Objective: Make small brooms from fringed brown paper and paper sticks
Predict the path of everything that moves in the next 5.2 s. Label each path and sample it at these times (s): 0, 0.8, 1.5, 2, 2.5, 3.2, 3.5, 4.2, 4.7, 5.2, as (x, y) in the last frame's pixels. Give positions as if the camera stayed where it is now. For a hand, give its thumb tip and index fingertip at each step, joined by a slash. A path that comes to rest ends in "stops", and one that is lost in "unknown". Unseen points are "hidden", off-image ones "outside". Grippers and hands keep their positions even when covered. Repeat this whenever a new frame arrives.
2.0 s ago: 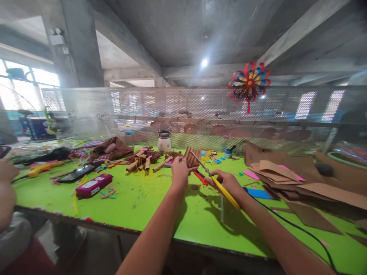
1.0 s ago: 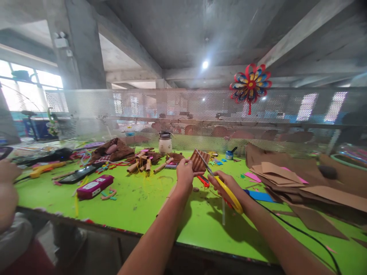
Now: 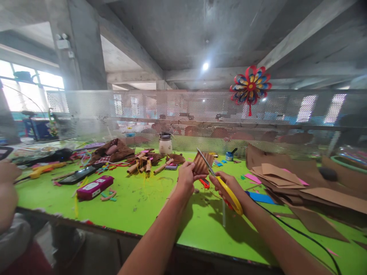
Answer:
fringed brown paper piece: (202, 163) (203, 163) (199, 165) (202, 169) (205, 174) (213, 178) (216, 180) (220, 186) (220, 185) (215, 181)
yellow-handled scissors: (218, 181) (218, 181) (227, 172) (251, 177) (254, 189) (263, 187) stops
left hand: (196, 164)/(195, 166) (196, 165)/(196, 166) (197, 164)/(197, 165) (201, 169)/(200, 169) (205, 170)/(206, 172) (213, 174)/(214, 175) (217, 177)/(219, 177) (222, 182)/(220, 189) (220, 180)/(217, 187) (216, 179)/(220, 182)
right hand: (209, 178)/(211, 178) (209, 178)/(211, 179) (222, 170)/(225, 169) (250, 176)/(253, 174) (247, 169)/(249, 167) (217, 175)/(218, 179) (218, 175)/(221, 182) (221, 173)/(223, 176) (220, 174)/(223, 179) (218, 178)/(220, 182)

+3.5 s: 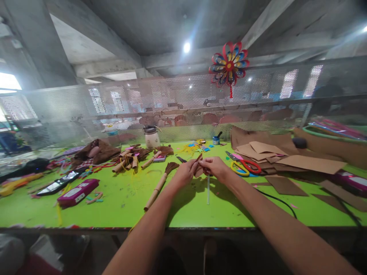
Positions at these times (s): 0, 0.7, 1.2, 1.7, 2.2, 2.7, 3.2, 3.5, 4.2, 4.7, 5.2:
left hand: (199, 163)/(202, 163) (203, 168)/(202, 174) (201, 166)/(200, 173) (198, 165)/(203, 167) (201, 167)/(205, 167) (199, 167)/(204, 166) (202, 167)/(206, 165) (202, 166)/(206, 165) (201, 166)/(203, 167) (204, 165)/(203, 169) (199, 164)/(199, 167)
right hand: (198, 162)/(203, 168) (202, 159)/(204, 162) (200, 160)/(204, 164) (199, 164)/(202, 168) (201, 164)/(204, 167) (197, 167)/(201, 170) (197, 167)/(201, 170) (197, 167)/(201, 170) (198, 165)/(200, 164) (200, 160)/(202, 163) (202, 165)/(198, 161)

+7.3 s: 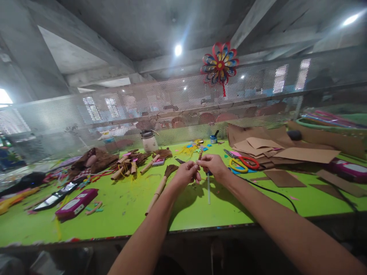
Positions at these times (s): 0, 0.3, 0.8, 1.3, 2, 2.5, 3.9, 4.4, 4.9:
left hand: (202, 166)/(200, 171) (204, 167)/(201, 173) (194, 161)/(195, 166) (197, 162)/(197, 168) (194, 160)/(195, 165) (195, 162)/(195, 166) stops
right hand: (197, 161)/(202, 163) (203, 154)/(208, 156) (205, 148)/(204, 155) (206, 150)/(202, 151) (205, 150)/(205, 153) (205, 149)/(205, 152) (197, 158)/(202, 166) (198, 154)/(202, 165) (201, 151)/(203, 162)

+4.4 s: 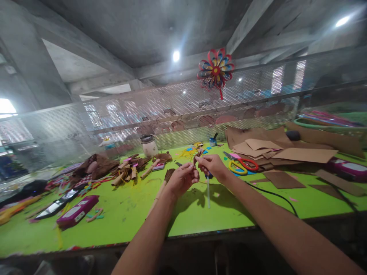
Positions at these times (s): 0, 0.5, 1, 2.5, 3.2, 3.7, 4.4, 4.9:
fringed brown paper piece: (197, 158) (195, 159) (196, 157) (197, 158) (191, 165) (192, 166) (191, 168) (189, 182)
left hand: (194, 167)/(195, 169) (193, 167)/(194, 169) (194, 167)/(194, 169) (199, 168)/(197, 170) (193, 171)/(192, 172) (196, 172)/(195, 173) (195, 173)/(195, 174) (161, 177)/(158, 184)
right hand: (196, 158)/(201, 168) (198, 155)/(201, 166) (202, 151)/(204, 162) (195, 164)/(199, 167) (192, 170)/(193, 173) (193, 170)/(195, 171) (193, 170)/(194, 173) (189, 184)/(192, 189)

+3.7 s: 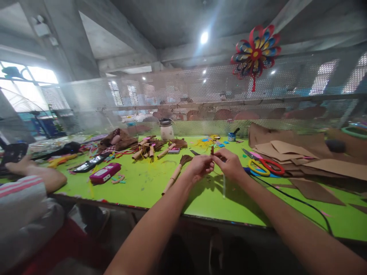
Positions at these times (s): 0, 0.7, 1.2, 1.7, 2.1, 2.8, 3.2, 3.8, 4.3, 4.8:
fringed brown paper piece: (212, 153) (211, 155) (207, 168) (203, 174) (229, 181) stops
paper stick broom with brown bristles: (175, 174) (175, 174) (175, 174) (178, 168) (180, 151) (184, 149) (191, 149) (192, 150) stops
blue hot glue gun: (244, 170) (244, 170) (244, 170) (244, 170) (233, 163) (236, 150) (220, 151) (215, 152) stops
left hand: (214, 160)/(213, 160) (212, 161)/(213, 162) (177, 158)/(174, 164) (178, 170)/(172, 176) (181, 156)/(179, 157) (189, 156)/(188, 157) (189, 158)/(192, 159) stops
right hand: (212, 157)/(213, 159) (212, 158)/(212, 160) (205, 170)/(207, 175) (203, 177)/(207, 181) (229, 161)/(228, 161) (229, 153)/(229, 153) (216, 154)/(211, 163) (214, 153)/(213, 165) (214, 153)/(215, 167) (215, 153)/(217, 167)

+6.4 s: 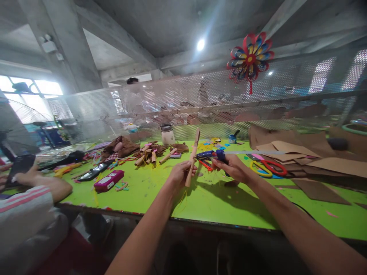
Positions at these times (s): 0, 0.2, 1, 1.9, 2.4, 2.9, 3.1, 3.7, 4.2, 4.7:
fringed brown paper piece: (231, 184) (231, 184) (231, 184) (231, 184) (231, 184) (231, 184) (231, 184) (231, 184) (221, 174) (200, 164)
blue hot glue gun: (214, 156) (214, 157) (213, 156) (214, 156) (213, 160) (223, 156) (229, 154) (236, 159) stops
left hand: (191, 163)/(195, 163) (191, 163)/(195, 163) (191, 164)/(195, 164) (191, 165)/(195, 165) (190, 164)/(193, 164) (188, 162)/(190, 161) (189, 162)/(192, 162) (191, 163)/(194, 163) (193, 165)/(195, 163) (201, 171)/(201, 166)
right hand: (214, 161)/(214, 168) (214, 162)/(215, 169) (213, 162)/(216, 169) (214, 162)/(217, 168) (211, 165)/(212, 168) (221, 159)/(221, 156) (231, 160)/(229, 153) (235, 173)/(232, 169) (223, 174)/(221, 177) (203, 169)/(202, 171)

